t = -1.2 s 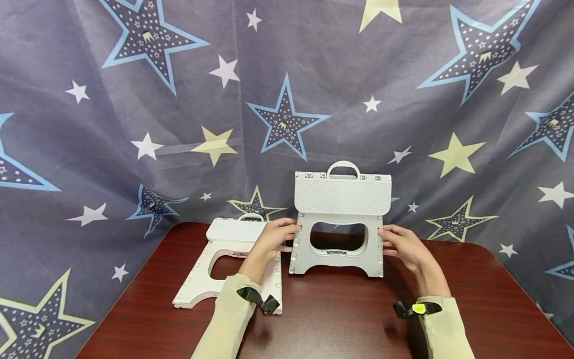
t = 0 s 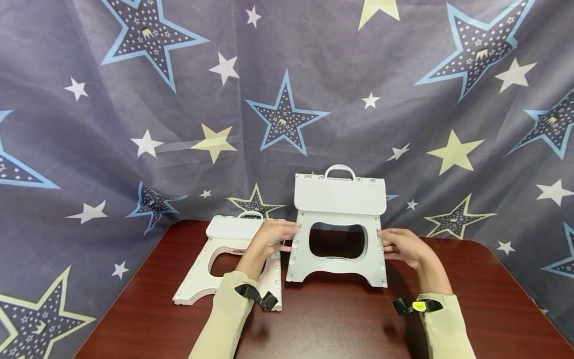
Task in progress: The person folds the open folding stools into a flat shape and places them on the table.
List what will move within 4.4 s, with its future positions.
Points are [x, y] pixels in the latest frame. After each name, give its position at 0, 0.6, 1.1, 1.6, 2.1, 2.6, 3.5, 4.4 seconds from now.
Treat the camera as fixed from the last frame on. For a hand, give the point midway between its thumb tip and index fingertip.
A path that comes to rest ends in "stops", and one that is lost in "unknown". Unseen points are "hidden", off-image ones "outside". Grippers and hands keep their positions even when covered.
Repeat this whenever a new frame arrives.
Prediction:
pale blue folding stool: [338, 221] [337, 225] [338, 228] [337, 232] [337, 234] [337, 235] [336, 238] [335, 243]
left hand: [292, 226] [292, 232] [293, 236] [292, 239] [293, 242] [292, 244] [291, 248] [290, 251]
right hand: [366, 235] [366, 239] [366, 243] [365, 247] [366, 250] [365, 251] [365, 254] [364, 257]

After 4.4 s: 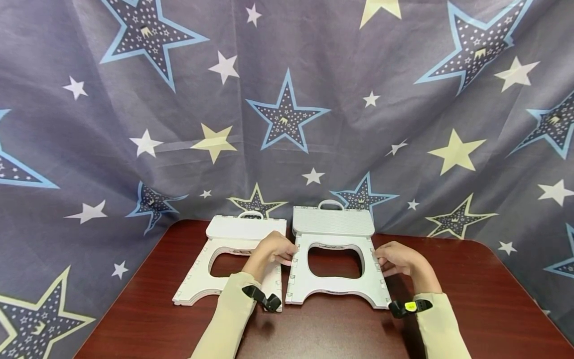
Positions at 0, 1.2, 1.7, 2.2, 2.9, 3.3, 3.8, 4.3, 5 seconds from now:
pale blue folding stool: [335, 242] [335, 247] [335, 249] [334, 250] [334, 252] stops

